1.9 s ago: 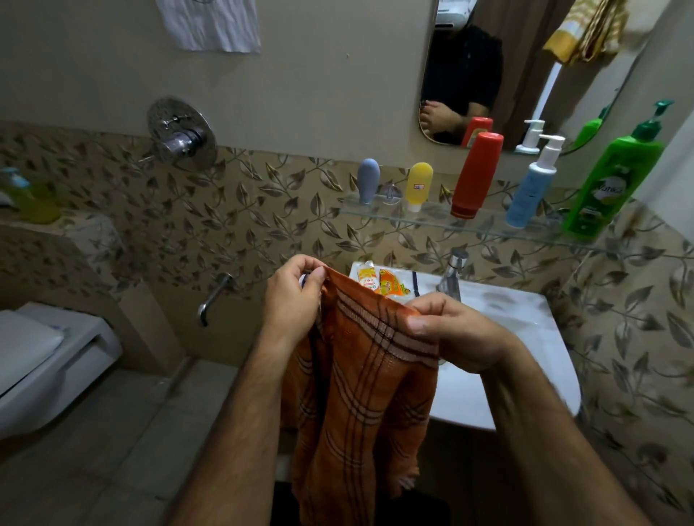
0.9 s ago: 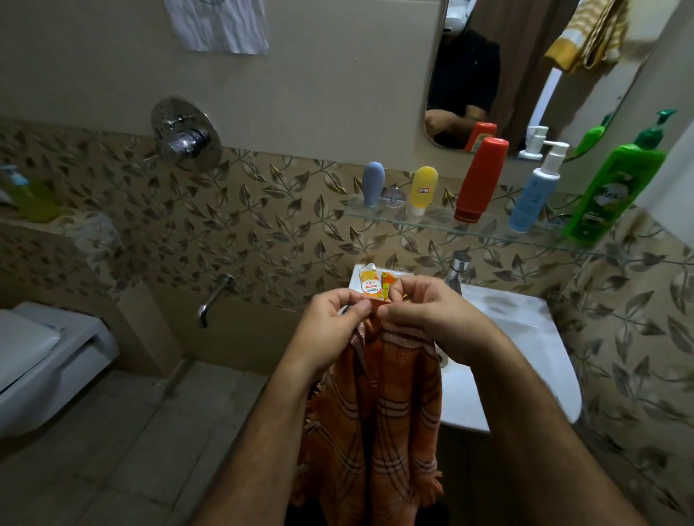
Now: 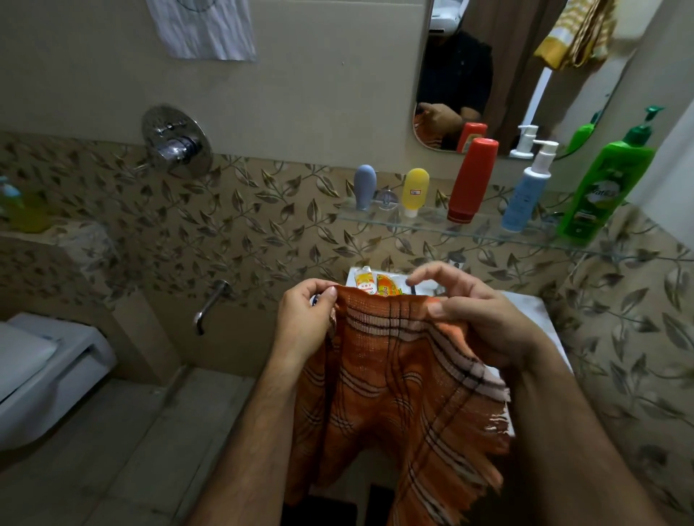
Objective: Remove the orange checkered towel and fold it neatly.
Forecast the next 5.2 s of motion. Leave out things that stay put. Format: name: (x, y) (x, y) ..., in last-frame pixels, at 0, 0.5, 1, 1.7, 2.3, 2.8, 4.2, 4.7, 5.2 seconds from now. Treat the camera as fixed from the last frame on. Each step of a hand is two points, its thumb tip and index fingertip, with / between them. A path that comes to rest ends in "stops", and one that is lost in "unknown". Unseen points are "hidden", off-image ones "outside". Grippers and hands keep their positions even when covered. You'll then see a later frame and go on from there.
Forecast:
orange checkered towel: (393, 390) (361, 407) (369, 407) (371, 397) (378, 398) (372, 399) (370, 400) (353, 407) (322, 431)
left hand: (330, 287)/(339, 289) (354, 284)/(359, 285) (359, 289)/(367, 279) (367, 300)/(369, 290) (375, 295)/(373, 292) (367, 297)/(372, 298) (366, 300)/(368, 293) (360, 309)/(365, 306) (316, 305)/(323, 303)
right hand: (421, 310)/(410, 291) (394, 320)/(385, 298) (386, 289)/(399, 306) (380, 279)/(396, 292) (368, 295)/(376, 285) (382, 283)/(383, 289) (372, 291)/(375, 296) (356, 323)/(355, 314) (317, 351)/(307, 334)

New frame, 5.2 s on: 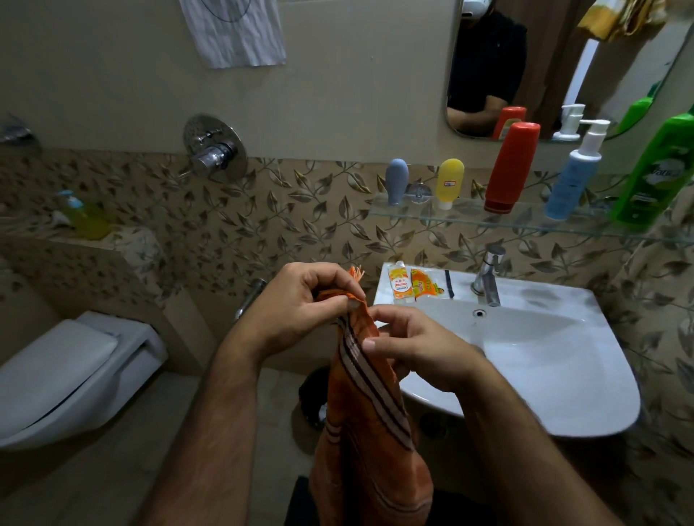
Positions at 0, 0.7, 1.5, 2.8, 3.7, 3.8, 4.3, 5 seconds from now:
orange checkered towel: (367, 423) (355, 421) (380, 397) (372, 399) (346, 389) (345, 390) (368, 397) (389, 429)
left hand: (356, 300)/(363, 298) (344, 277)/(354, 274) (306, 270)/(308, 267) (368, 254)/(363, 267) (313, 214)/(311, 230) (301, 219)/(300, 234) (290, 270)/(287, 285) (391, 353)/(405, 322)
right hand: (358, 345)/(347, 328) (341, 347)/(340, 339) (413, 309)/(413, 314) (386, 327)/(399, 336) (371, 343)/(368, 346) (376, 345)/(379, 350) (422, 323)/(434, 336) (396, 329)/(393, 327)

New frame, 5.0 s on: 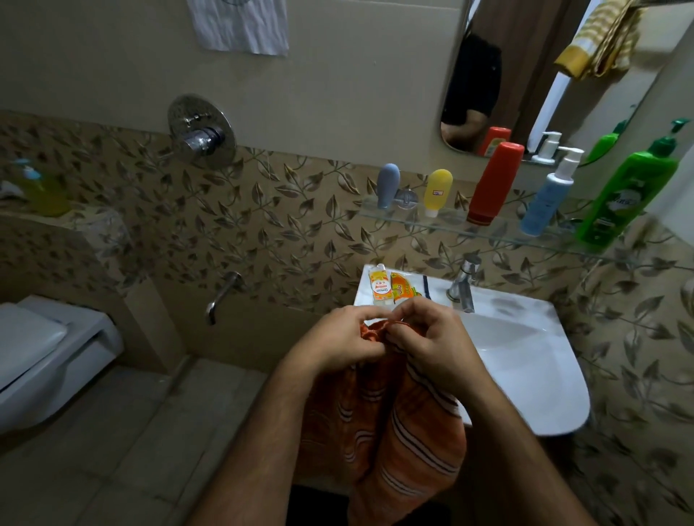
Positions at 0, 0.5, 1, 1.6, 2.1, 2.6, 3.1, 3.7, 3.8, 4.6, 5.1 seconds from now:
orange checkered towel: (380, 423) (379, 422) (387, 412) (368, 377) (369, 379) (369, 393) (364, 372) (377, 400) (373, 410) (369, 403) (365, 365)
left hand: (384, 349)/(398, 321) (369, 337)/(374, 335) (369, 302)/(364, 302) (340, 248)/(339, 250) (338, 245)/(337, 246) (342, 243)/(338, 246) (318, 249)/(316, 253) (298, 307)/(292, 311) (298, 327)/(295, 326) (375, 308)/(373, 311) (319, 269)/(318, 276)
right hand: (390, 326)/(389, 324) (401, 332)/(398, 330) (395, 341)/(416, 333) (398, 358)/(406, 365) (385, 360)/(391, 367) (376, 378)/(390, 387) (428, 357)/(432, 352) (425, 326)/(423, 337) (425, 320)/(423, 331) (392, 339)/(401, 324) (431, 358)/(422, 351)

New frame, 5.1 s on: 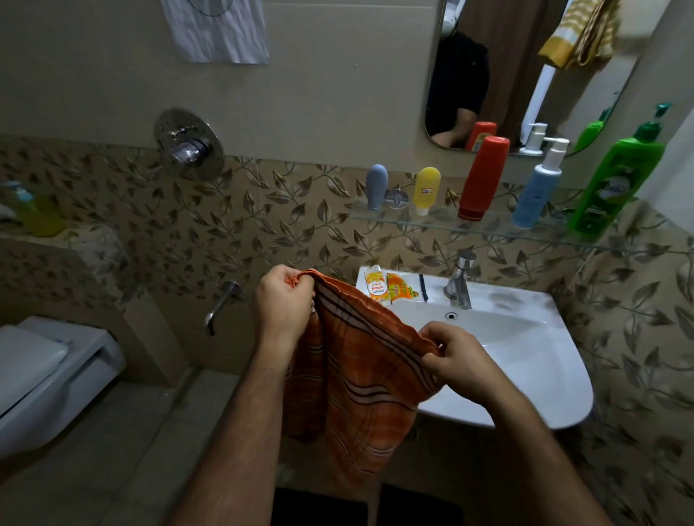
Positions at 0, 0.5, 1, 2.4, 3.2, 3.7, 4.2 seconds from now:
orange checkered towel: (358, 369) (353, 383) (366, 407) (397, 386) (378, 398) (400, 407) (368, 374)
left hand: (307, 275)/(307, 282) (292, 288)/(292, 293) (295, 257)/(306, 287) (361, 299)/(362, 297) (385, 298)/(389, 315) (399, 310)/(394, 315) (359, 253)/(369, 264)
right hand: (425, 358)/(415, 352) (433, 306)/(429, 312) (401, 324)/(395, 309) (396, 317)/(399, 321) (380, 320)/(399, 320) (385, 313)/(400, 315) (416, 363)/(403, 362)

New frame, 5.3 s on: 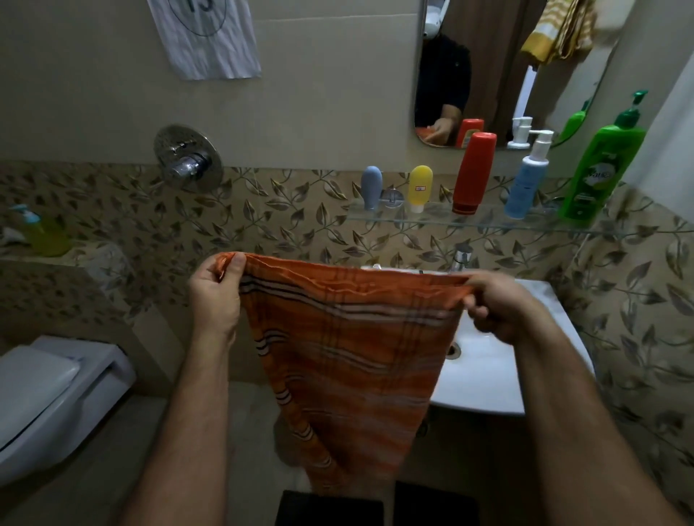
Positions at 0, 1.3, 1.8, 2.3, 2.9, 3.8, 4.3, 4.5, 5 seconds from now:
orange checkered towel: (352, 358) (425, 309) (422, 328) (453, 291) (432, 275) (413, 330) (417, 294) (430, 296) (437, 286)
left hand: (239, 253)/(243, 259) (279, 147)/(285, 162) (301, 167)/(317, 184) (322, 209)/(373, 230) (405, 242)/(425, 238) (378, 203)/(398, 220) (325, 226)/(348, 233) (293, 255)/(359, 255) (407, 293)/(427, 297)
right hand: (469, 295)/(438, 282) (584, 151)/(569, 160) (496, 237)/(483, 223) (444, 138)/(428, 148) (480, 130)/(461, 142) (463, 298)/(430, 277) (505, 197)/(478, 197) (480, 168)/(442, 176) (497, 166)/(453, 169)

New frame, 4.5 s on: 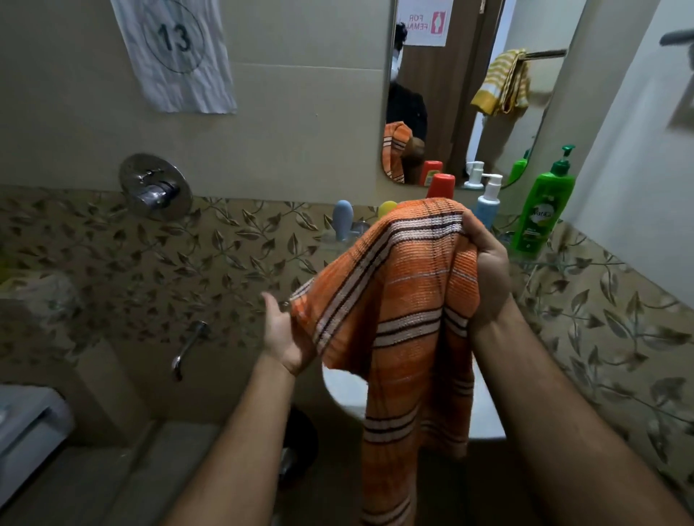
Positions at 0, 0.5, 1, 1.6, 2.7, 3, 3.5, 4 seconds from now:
orange checkered towel: (403, 325) (409, 316) (386, 344) (355, 363) (352, 318) (356, 314) (378, 312) (375, 288)
left hand: (268, 286)/(333, 286) (382, 323)/(400, 327) (319, 249)/(340, 263) (282, 274)/(290, 290) (274, 239)/(249, 220) (271, 235)/(257, 211) (280, 266)/(284, 227) (276, 222)/(271, 217)
right hand: (445, 209)/(411, 214) (459, 207)/(421, 208) (446, 260)/(430, 273) (446, 273)/(431, 287) (450, 244)/(450, 251) (464, 256)/(462, 228) (479, 236)/(474, 215) (499, 221)/(492, 217)

